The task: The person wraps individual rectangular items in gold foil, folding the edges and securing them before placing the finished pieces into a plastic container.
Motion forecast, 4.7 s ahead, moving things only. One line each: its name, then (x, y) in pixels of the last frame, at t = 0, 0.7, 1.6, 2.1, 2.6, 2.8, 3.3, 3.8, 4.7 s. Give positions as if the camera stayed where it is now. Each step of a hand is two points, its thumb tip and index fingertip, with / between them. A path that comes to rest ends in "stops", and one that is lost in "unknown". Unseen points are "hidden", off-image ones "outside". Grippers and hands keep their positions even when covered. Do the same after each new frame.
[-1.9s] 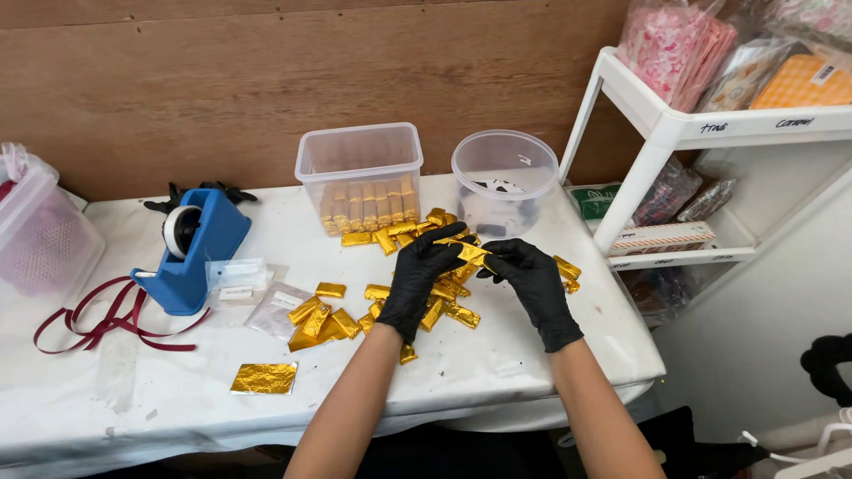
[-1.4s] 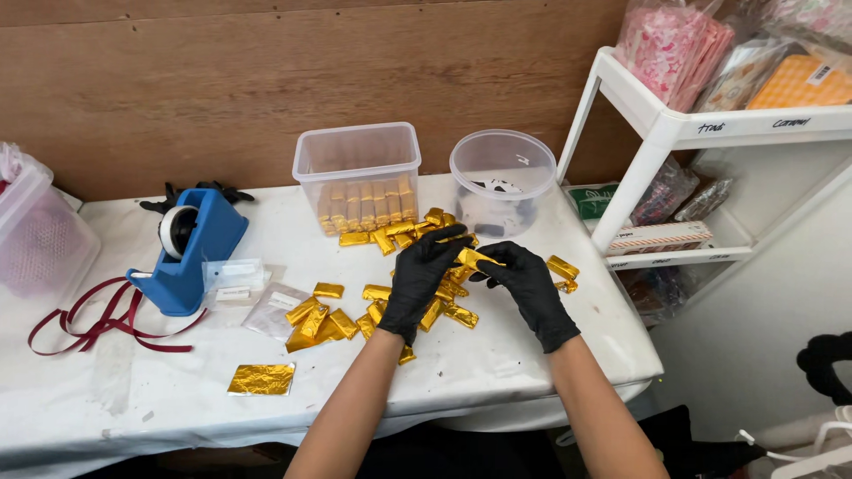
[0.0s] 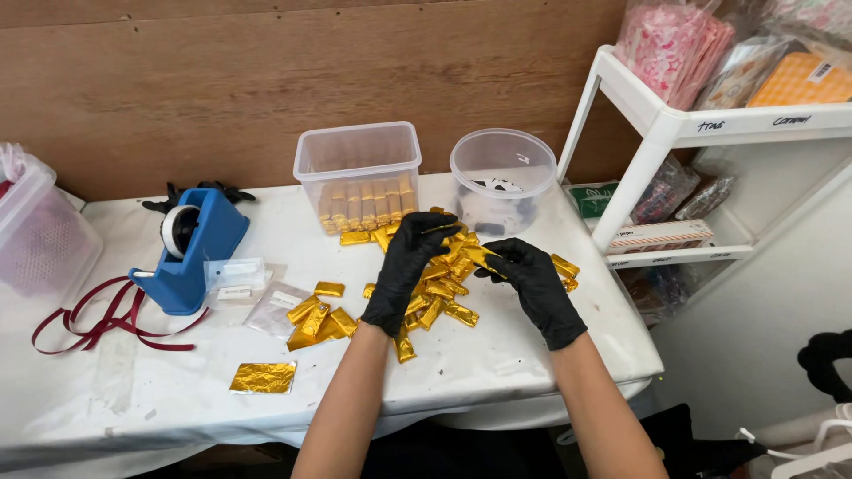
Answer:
left hand: (446, 232)/(444, 219) (461, 233)/(465, 231) (464, 235)/(472, 233) (463, 232)/(468, 229) (479, 248)/(471, 243) (476, 246)/(470, 241) (481, 248)/(468, 245) (480, 248)/(468, 246) (478, 248)/(476, 248)
right hand: (485, 259)/(486, 245) (497, 244)/(493, 234) (483, 247)/(481, 263) (479, 248)/(478, 266) (495, 244)/(491, 266) (495, 244)/(494, 260) (500, 250)/(500, 245) (499, 263)/(499, 252) (499, 281)/(504, 243)

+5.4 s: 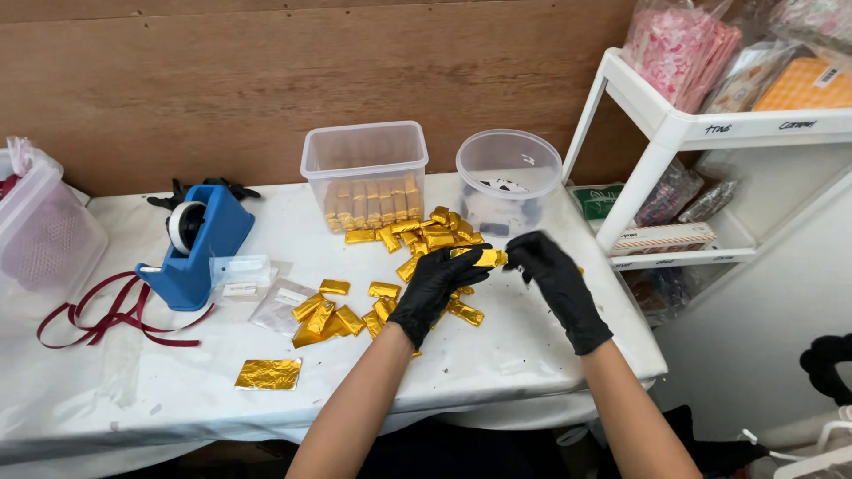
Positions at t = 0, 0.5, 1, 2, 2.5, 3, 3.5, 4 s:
gold foil-wrapped bar: (482, 257) (481, 260) (481, 259) (478, 247) stops
left hand: (486, 251)/(483, 249) (493, 255)/(487, 253) (491, 251)/(483, 250) (469, 239)/(473, 236) (467, 233)/(473, 224) (465, 227)/(466, 219) (469, 243)/(469, 227) (468, 236)/(471, 232)
right hand: (511, 247)/(511, 248) (505, 254)/(505, 276) (497, 258)/(510, 262) (508, 225)/(502, 255) (476, 240)/(472, 255) (479, 241)/(473, 237) (490, 241)/(482, 245) (482, 245)/(477, 250)

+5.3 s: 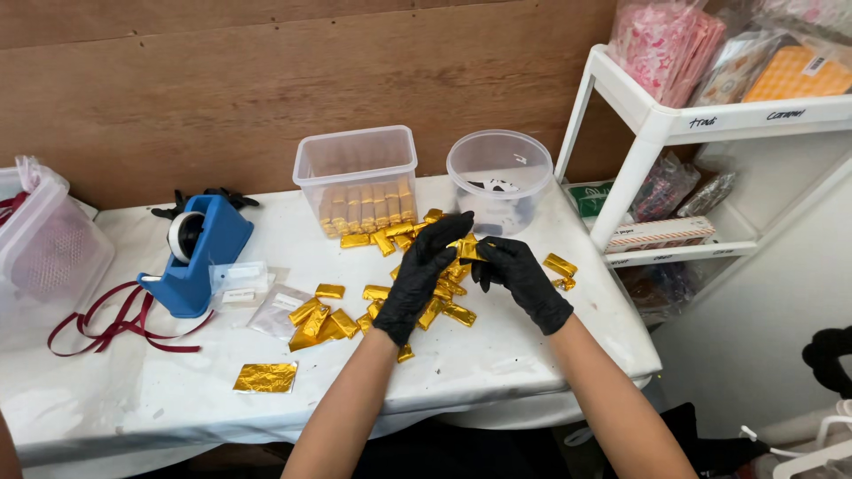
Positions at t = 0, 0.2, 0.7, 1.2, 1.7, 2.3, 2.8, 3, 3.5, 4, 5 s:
gold foil-wrapped bar: (467, 249) (469, 248) (464, 251) (465, 251) (469, 247) (469, 253) (469, 258) (468, 250) (464, 246) (455, 237) (388, 244)
left hand: (459, 246)/(457, 214) (461, 240)/(477, 221) (460, 230)/(473, 216) (465, 241)/(453, 224) (455, 229)/(450, 206) (482, 255)/(460, 211) (465, 246)/(457, 230) (464, 252)/(450, 225) (466, 254)/(444, 217) (458, 249)/(414, 202) (292, 243)/(290, 216)
right hand: (477, 247)/(469, 250) (475, 247)/(469, 247) (469, 248)/(463, 250) (459, 253)/(456, 244) (464, 252)/(459, 244) (469, 252)/(465, 241) (479, 262)/(468, 244) (470, 255)/(471, 225) (469, 252)/(473, 228) (458, 243)/(463, 221) (383, 251)/(385, 242)

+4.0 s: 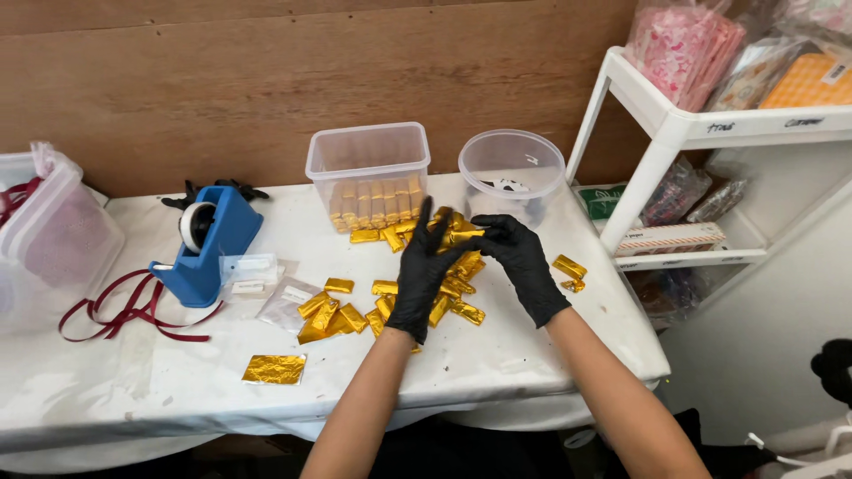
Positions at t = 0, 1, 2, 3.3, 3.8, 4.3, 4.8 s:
gold foil-wrapped bar: (467, 234) (398, 239) (333, 300) hidden hidden hidden hidden
gold foil sheet with white backing: (326, 326) (326, 326) (326, 326) (356, 285) (445, 272) (475, 279) (498, 282)
left hand: (470, 246)/(427, 198) (306, 235)/(303, 208) (321, 325)/(291, 284) (335, 277)/(328, 261) (428, 257)/(422, 236) (463, 257)/(461, 233) (519, 256)/(509, 244)
right hand: (470, 240)/(476, 218) (393, 246)/(395, 237) (337, 297)/(331, 289) (362, 267)/(365, 252) (457, 265)/(459, 254) (470, 271)/(475, 253) (500, 280)/(513, 261)

